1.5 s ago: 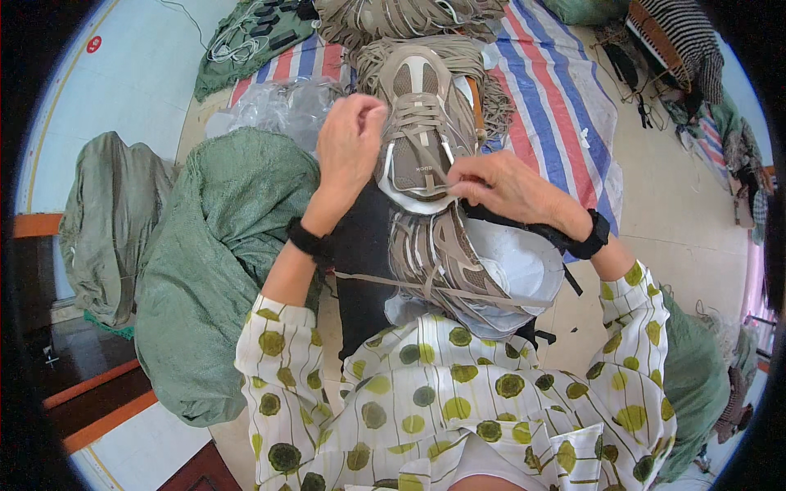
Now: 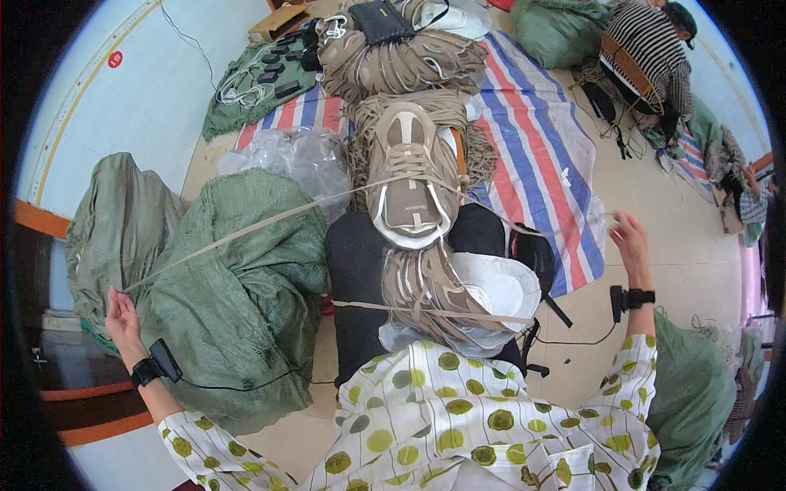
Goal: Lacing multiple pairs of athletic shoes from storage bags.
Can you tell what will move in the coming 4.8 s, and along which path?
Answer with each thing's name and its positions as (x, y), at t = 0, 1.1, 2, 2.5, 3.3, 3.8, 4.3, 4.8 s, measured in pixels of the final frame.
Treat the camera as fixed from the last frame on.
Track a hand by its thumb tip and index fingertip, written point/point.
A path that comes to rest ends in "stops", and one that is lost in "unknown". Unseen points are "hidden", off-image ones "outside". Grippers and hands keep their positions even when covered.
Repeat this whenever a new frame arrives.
left hand: (111, 296)/(111, 286) (373, 180)/(370, 179) (385, 189)/(389, 183) (385, 189)/(380, 169) (389, 193)/(391, 181) (434, 280)/(439, 272) (404, 214)/(404, 208) (399, 240)/(403, 239)
right hand: (619, 216)/(615, 210) (434, 176)/(442, 174) (431, 190)/(442, 174) (446, 190)/(442, 169) (433, 187)/(431, 180) (477, 204)/(476, 203) (451, 207)/(437, 193) (431, 198)/(431, 195)

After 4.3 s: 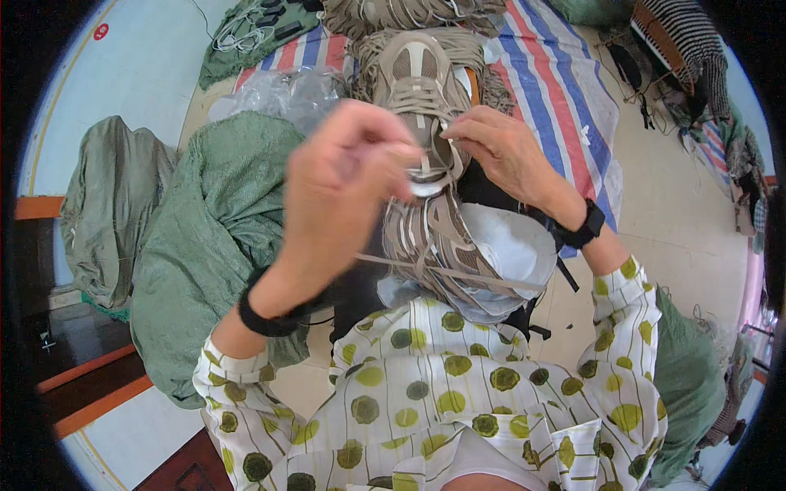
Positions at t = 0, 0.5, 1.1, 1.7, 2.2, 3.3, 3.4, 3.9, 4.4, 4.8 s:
left hand: (411, 158)/(411, 152) (405, 187)/(409, 185) (420, 152)/(424, 148) (411, 163)/(415, 159) (416, 162)/(421, 157) (379, 155)/(383, 146) (397, 136)/(399, 129) (409, 124)/(408, 117) (407, 124)/(406, 118) (410, 121)/(415, 117)
right hand: (465, 153)/(450, 137) (442, 142)/(443, 138) (513, 37)/(494, 37) (446, 128)/(440, 123) (439, 128)/(438, 116) (385, 55)/(387, 67) (364, 21)/(362, 36) (430, 89)/(433, 90) (444, 132)/(446, 127) (450, 146)/(445, 131)

